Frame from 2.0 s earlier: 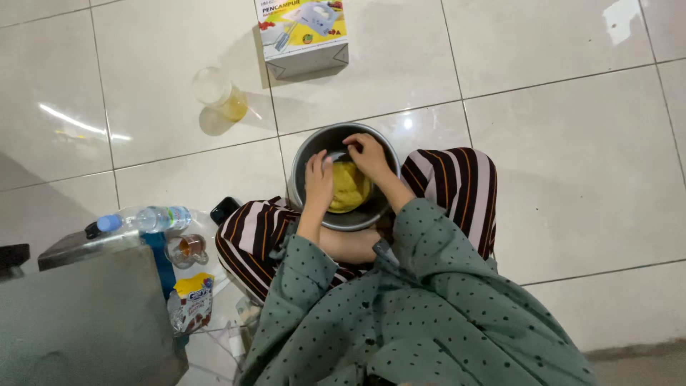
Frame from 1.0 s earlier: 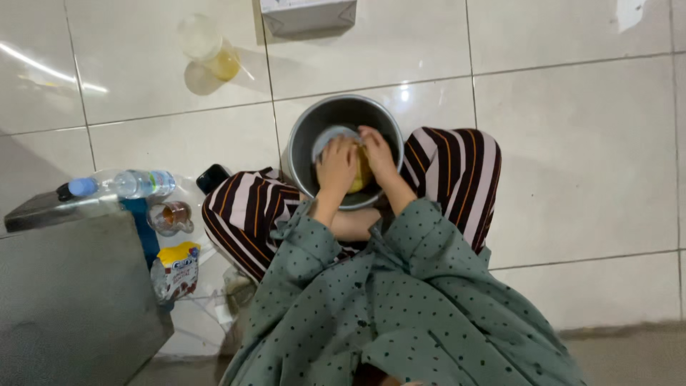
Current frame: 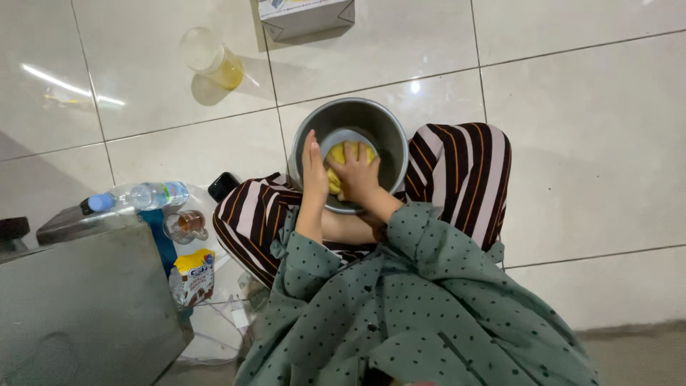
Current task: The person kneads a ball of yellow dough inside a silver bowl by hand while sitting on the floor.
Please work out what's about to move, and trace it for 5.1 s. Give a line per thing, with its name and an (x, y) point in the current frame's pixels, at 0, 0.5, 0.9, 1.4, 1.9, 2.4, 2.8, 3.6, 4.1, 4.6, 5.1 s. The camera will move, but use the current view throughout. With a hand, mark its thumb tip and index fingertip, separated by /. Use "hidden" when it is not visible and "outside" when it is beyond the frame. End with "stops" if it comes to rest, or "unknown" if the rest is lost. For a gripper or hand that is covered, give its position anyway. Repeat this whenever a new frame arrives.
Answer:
ball of yellow dough: (349, 168) (350, 142) (351, 151) (344, 155) (353, 168) (355, 165) (349, 143) (352, 140) (353, 149) (347, 161) (348, 144)
left hand: (311, 139)/(310, 128) (310, 144)/(316, 134) (327, 143)/(329, 134) (308, 140)/(309, 130) (304, 137)/(306, 126) (306, 137)/(308, 129) (338, 136)/(333, 117) (359, 133)/(335, 116) (340, 137)/(329, 126) (300, 136)/(300, 132) (300, 135)/(303, 127)
right hand: (341, 196)/(331, 160) (348, 170)/(350, 142) (339, 120)/(339, 115) (327, 130)/(337, 126) (331, 152)/(332, 138) (348, 172)/(337, 147) (351, 135)/(350, 118) (377, 115)/(366, 111) (359, 119)/(352, 112) (332, 192)/(322, 161) (349, 166)/(342, 128)

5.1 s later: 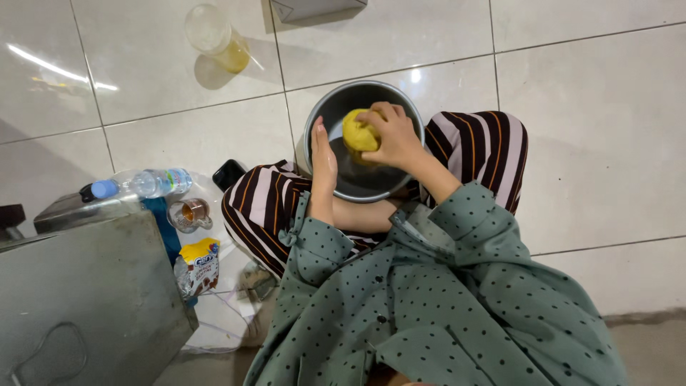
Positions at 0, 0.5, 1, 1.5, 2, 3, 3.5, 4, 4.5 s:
ball of yellow dough: (363, 134) (365, 137) (363, 135) (362, 142) (359, 147) (360, 138) (359, 152) (353, 147) (350, 141)
left hand: (317, 124)/(319, 117) (365, 115)/(358, 105) (368, 121)/(355, 106) (370, 136)/(361, 122) (330, 136)/(322, 117) (331, 128)/(335, 121) (310, 128)/(314, 118) (312, 127)/(317, 117) (312, 131)/(320, 119)
right hand: (365, 157)/(358, 118) (387, 122)/(382, 108) (389, 114)/(391, 97) (387, 117)/(387, 99) (349, 141)/(343, 114) (376, 144)/(372, 117) (331, 166)/(332, 153) (337, 167)/(335, 138) (360, 166)/(347, 132)

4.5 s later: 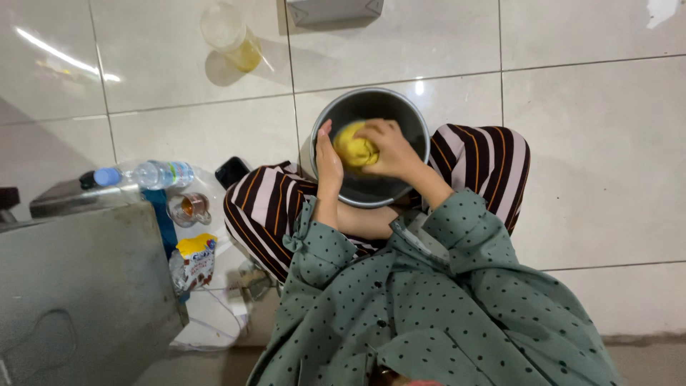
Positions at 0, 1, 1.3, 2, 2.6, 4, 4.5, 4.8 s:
ball of yellow dough: (357, 145) (363, 148) (362, 161) (364, 168) (369, 146) (364, 160) (372, 133) (367, 140)
left hand: (321, 132)/(330, 120) (345, 136)/(343, 126) (332, 138)/(329, 132) (326, 126)/(328, 121) (340, 128)/(341, 122) (330, 123)/(330, 115) (326, 125)/(329, 115) (347, 135)/(345, 118)
right hand: (365, 170)/(355, 135) (378, 160)/(372, 155) (340, 141)/(346, 137) (369, 189)/(359, 158) (355, 124)/(353, 115) (354, 188)/(347, 153) (376, 153)/(386, 123) (373, 163)/(372, 139)

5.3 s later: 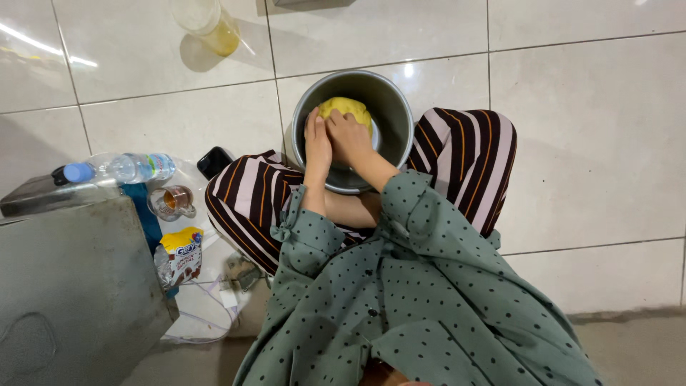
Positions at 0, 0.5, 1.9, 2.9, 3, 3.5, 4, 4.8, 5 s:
ball of yellow dough: (345, 120) (348, 116) (357, 133) (356, 130) (356, 121) (364, 138) (356, 146) (353, 128) (355, 129)
left hand: (317, 117)/(317, 106) (323, 115)/(322, 105) (311, 113)/(312, 105) (374, 144)/(364, 117) (374, 116)/(358, 93) (366, 141)/(354, 118) (325, 126)/(321, 118) (320, 121)/(325, 114) (318, 121)/(321, 114)
right hand: (329, 138)/(331, 124) (336, 142)/(343, 124) (357, 149)/(358, 119) (389, 99)/(380, 91) (391, 99)/(382, 92) (378, 105)/(370, 98) (328, 129)/(336, 133) (348, 91)/(350, 93) (332, 103)/(336, 105)

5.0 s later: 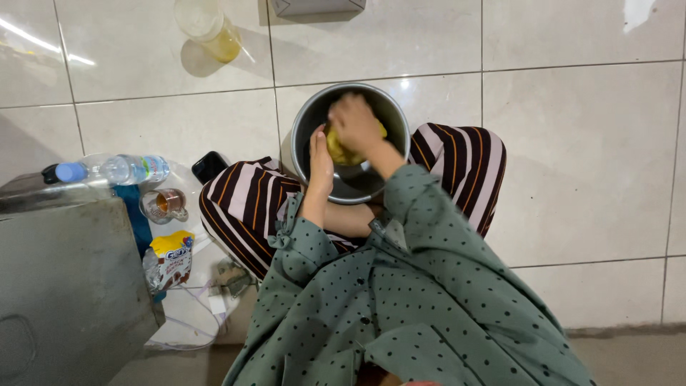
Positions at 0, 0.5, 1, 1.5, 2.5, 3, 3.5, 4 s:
left hand: (319, 132)/(322, 126) (311, 134)/(316, 126) (308, 132)/(316, 124) (323, 126)/(320, 116) (331, 130)/(327, 115) (367, 139)/(367, 120) (366, 140)/(367, 113) (368, 141)/(366, 115)
right hand: (333, 116)/(336, 117) (322, 140)/(328, 121) (353, 175)/(343, 139) (359, 154)/(356, 129) (341, 139)/(336, 134) (383, 118)/(375, 110) (391, 113)/(381, 109) (385, 115)/(375, 111)

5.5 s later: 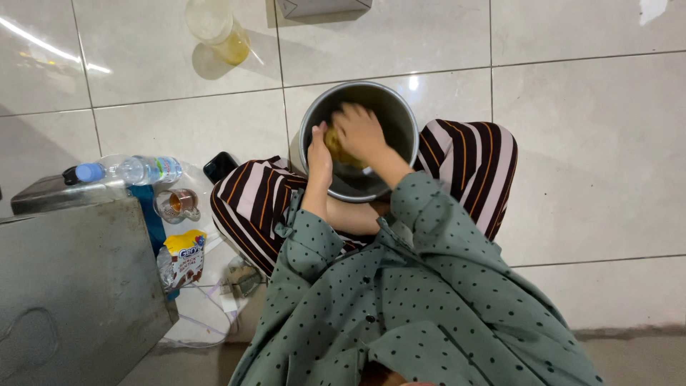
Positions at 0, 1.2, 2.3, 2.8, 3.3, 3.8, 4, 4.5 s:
ball of yellow dough: (349, 144) (360, 155) (347, 146) (348, 149) (358, 124) (353, 134) (358, 148) (353, 138)
right hand: (336, 126)/(334, 119) (355, 166)/(352, 136) (331, 152)/(332, 135) (345, 180)/(333, 141) (359, 157)/(370, 119) (350, 132)/(345, 125) (358, 166)/(355, 162) (342, 125)/(340, 117)

